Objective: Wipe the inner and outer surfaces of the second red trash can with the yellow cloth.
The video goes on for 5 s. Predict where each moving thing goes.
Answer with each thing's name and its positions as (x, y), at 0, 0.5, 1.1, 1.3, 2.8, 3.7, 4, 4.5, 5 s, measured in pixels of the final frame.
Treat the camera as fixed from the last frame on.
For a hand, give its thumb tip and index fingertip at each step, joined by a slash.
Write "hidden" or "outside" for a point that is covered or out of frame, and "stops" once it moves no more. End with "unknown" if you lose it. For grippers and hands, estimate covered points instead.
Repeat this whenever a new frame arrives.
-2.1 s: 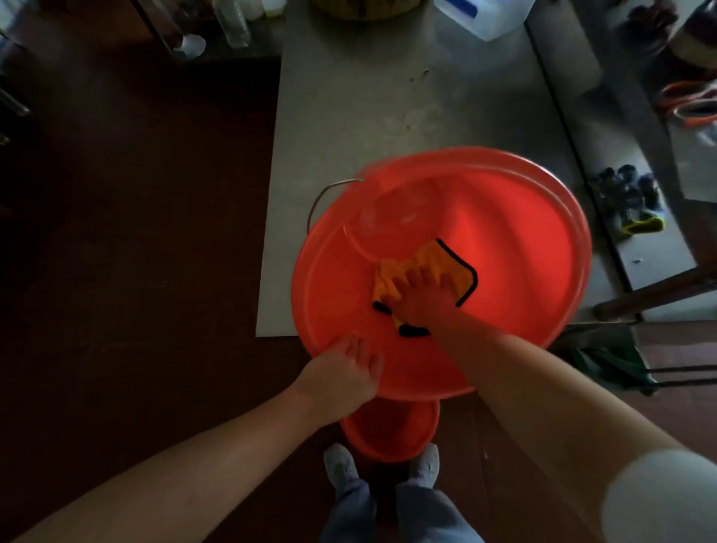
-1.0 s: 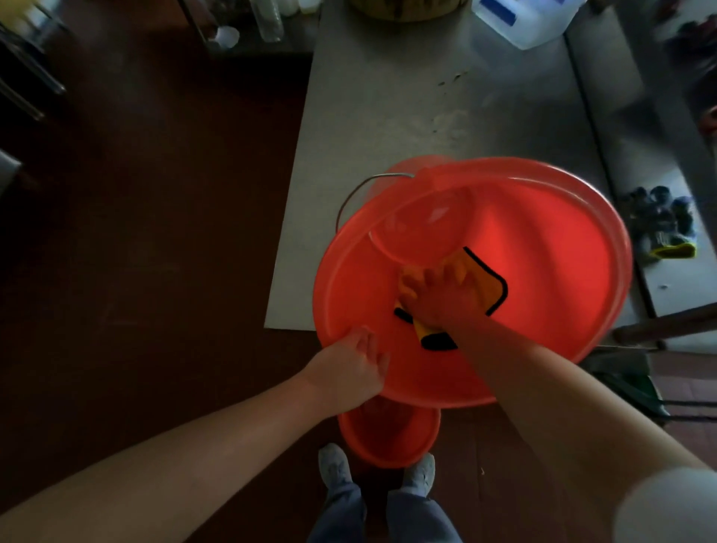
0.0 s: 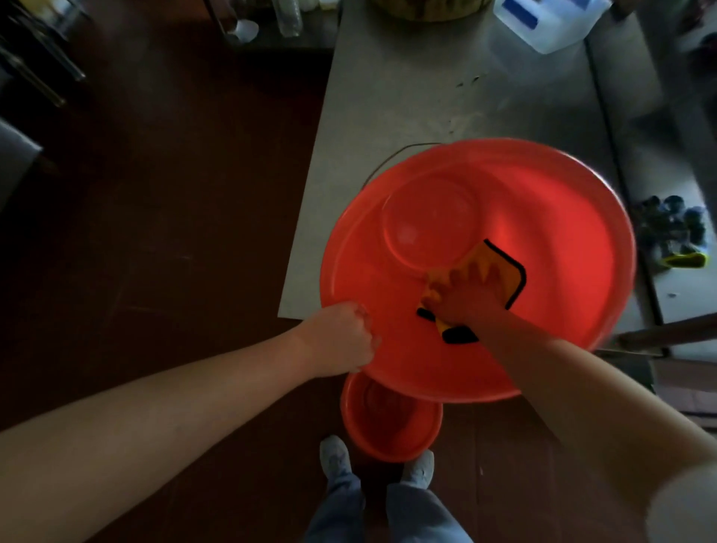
red plastic trash can with wire handle: (473, 263) (446, 253) (423, 237) (420, 250) (472, 275) (468, 257) (469, 266) (465, 265) (474, 273)
yellow cloth with black trim: (474, 290) (464, 343) (433, 328) (456, 329) (457, 294) (443, 306) (507, 269) (483, 320) (483, 350)
left hand: (361, 354)/(360, 334) (335, 328)/(329, 311) (344, 344)/(356, 314) (316, 311)/(334, 298) (356, 358)/(363, 330) (387, 379)/(390, 329) (386, 380)/(394, 331) (389, 381)/(391, 333) (383, 367)/(380, 337)
right hand: (425, 302)/(437, 287) (443, 410)/(421, 338) (419, 380)/(402, 325) (455, 380)/(427, 330) (413, 295)/(428, 272) (403, 307)/(412, 287) (467, 297)/(472, 262) (440, 335)/(451, 307) (427, 362)/(438, 346)

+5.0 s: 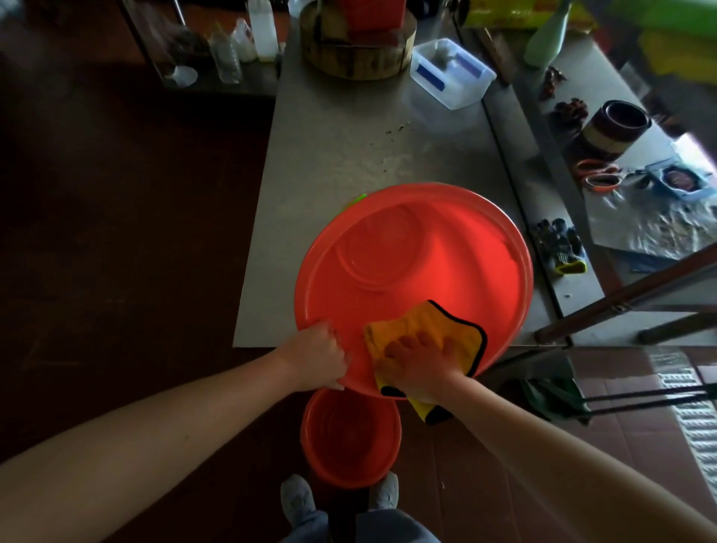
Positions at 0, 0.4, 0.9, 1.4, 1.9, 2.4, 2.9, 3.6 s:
red plastic trash can with wire handle: (411, 286) (402, 265) (411, 270) (416, 269) (408, 268) (415, 252) (411, 255) (366, 260)
yellow cloth with black trim: (426, 352) (438, 349) (411, 314) (419, 312) (438, 336) (434, 311) (430, 291) (398, 329)
left hand: (340, 377)/(335, 350) (352, 376)/(339, 340) (349, 381)/(337, 348) (353, 378)/(346, 343) (333, 357)/(324, 326) (353, 350)/(346, 318) (347, 356)/(340, 322) (265, 326)/(283, 301)
right hand: (379, 368)/(388, 355) (382, 361)/(398, 344) (365, 318)/(370, 295) (378, 324)/(380, 302) (396, 351)/(396, 324) unknown

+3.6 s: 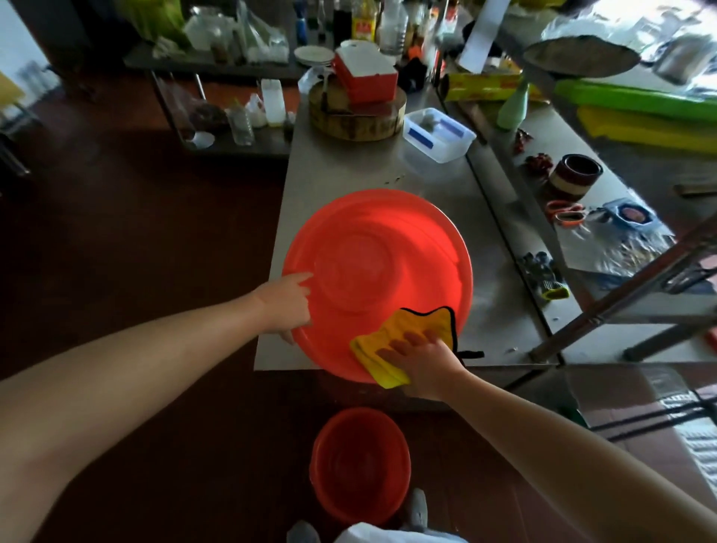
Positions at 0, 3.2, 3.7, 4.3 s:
red plastic trash can with wire handle: (376, 283) (428, 283) (423, 293) (421, 301)
yellow cloth with black trim: (406, 344) (426, 324) (453, 296) (452, 328)
left hand: (292, 340)/(306, 320) (376, 376)/(355, 348) (373, 380)/(359, 343) (370, 387)/(350, 359)
right hand: (404, 392)/(382, 350) (391, 331)/(392, 314) (434, 323)/(426, 308) (427, 345)/(422, 329)

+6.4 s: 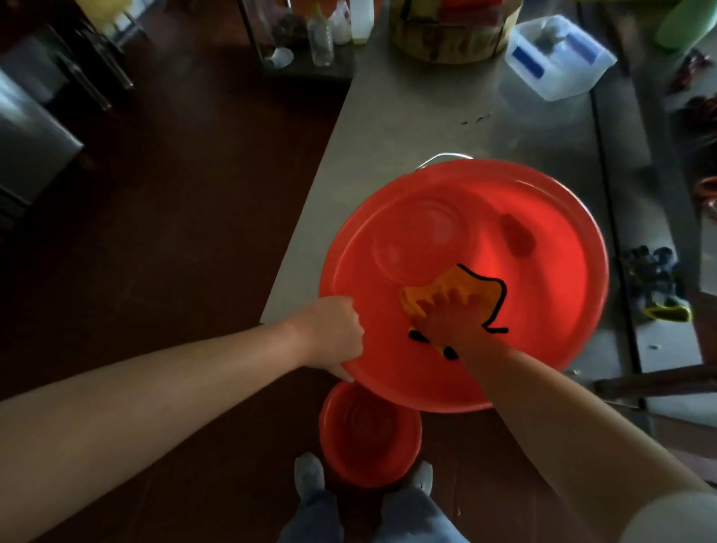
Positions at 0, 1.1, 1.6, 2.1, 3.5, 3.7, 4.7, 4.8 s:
red plastic trash can with wire handle: (462, 280) (421, 259) (443, 266) (438, 262) (435, 266) (421, 258) (420, 252) (421, 250)
yellow cloth with black trim: (454, 306) (427, 343) (442, 348) (468, 334) (427, 291) (400, 297) (449, 335) (446, 329)
left hand: (349, 382)/(334, 340) (303, 330)/(329, 285) (338, 319)/(343, 310) (331, 306)/(338, 282) (369, 383)/(363, 345) (368, 376)/(360, 339) (360, 347)/(353, 337) (362, 353)/(353, 337)
right hand: (412, 317)/(421, 300) (418, 395)/(396, 336) (438, 401)/(417, 342) (490, 401)/(455, 355) (411, 312)/(428, 298) (366, 305)/(378, 289) (400, 359)/(411, 330) (396, 354)/(405, 325)

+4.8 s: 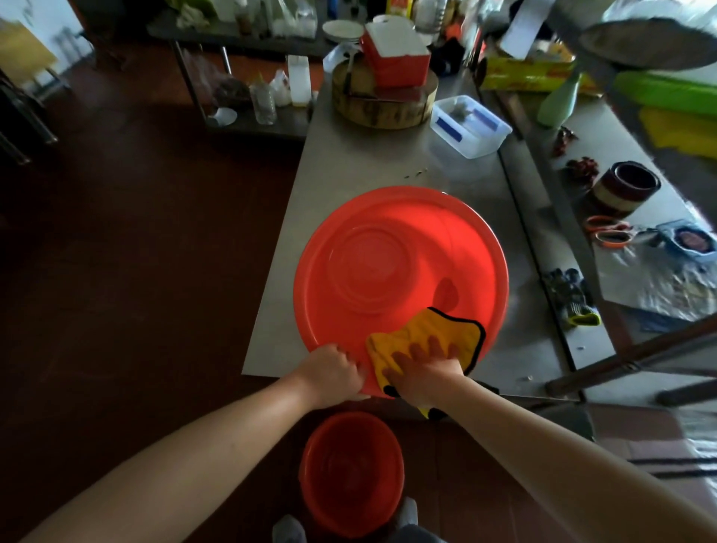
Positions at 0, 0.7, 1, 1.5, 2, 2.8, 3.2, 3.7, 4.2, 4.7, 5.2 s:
red plastic trash can with wire handle: (400, 288) (415, 289) (405, 289) (408, 288) (409, 276) (397, 257) (387, 256) (376, 259) (365, 259) (367, 256) (407, 309)
yellow cloth with black trim: (427, 354) (403, 321) (418, 354) (413, 338) (401, 314) (450, 305) (438, 295) (435, 277) (420, 248) (458, 237) (455, 215)
left hand: (360, 386)/(349, 372) (368, 401)/(347, 376) (359, 381)/(350, 371) (365, 388)/(351, 370) (382, 386)/(363, 360) (387, 335)/(359, 312) (376, 321)/(351, 304) (338, 308)/(342, 284) (372, 310)/(387, 277) (403, 305)/(406, 288) (380, 228)/(381, 215)
right hand: (388, 382)/(390, 355) (373, 338)/(379, 324) (382, 377)/(386, 356) (380, 355)/(382, 338) (383, 331)/(386, 328) (422, 313)/(420, 307) (401, 318)/(401, 289) (421, 294)/(418, 276) (434, 250)/(432, 231) (477, 244)/(477, 226) (455, 258)/(461, 233)

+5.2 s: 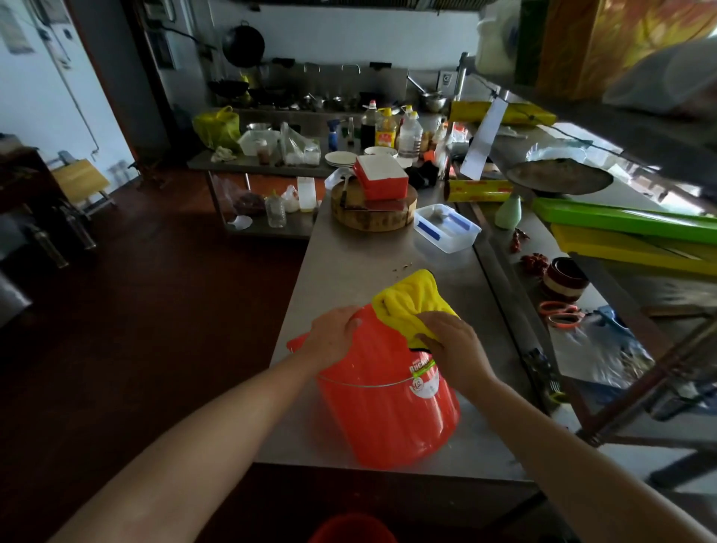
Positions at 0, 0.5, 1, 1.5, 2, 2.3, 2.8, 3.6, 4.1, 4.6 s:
red plastic trash can with wire handle: (383, 386) (357, 373) (354, 378) (394, 381) (403, 379) (400, 381) (369, 412) (379, 409) (361, 411) (364, 413)
yellow cloth with black trim: (413, 308) (379, 333) (370, 346) (415, 374) (421, 370) (419, 371) (382, 376) (367, 383) (358, 383) (412, 392)
left hand: (358, 319)/(359, 308) (341, 394)/(328, 316) (312, 383)/(316, 334) (331, 342)/(350, 312) (339, 334)/(354, 307) (329, 338)/(356, 306) (333, 341)/(350, 316) (329, 343)/(351, 322) (311, 354)/(330, 325) (315, 345)/(331, 329)
right hand: (416, 342)/(419, 321) (386, 362)/(384, 345) (378, 376)/(374, 358) (395, 393)/(392, 364) (400, 387)/(398, 361) (397, 389)/(394, 363) (349, 391)/(353, 356) (326, 409)/(323, 367) (321, 410)/(323, 365) (392, 371)/(411, 346)

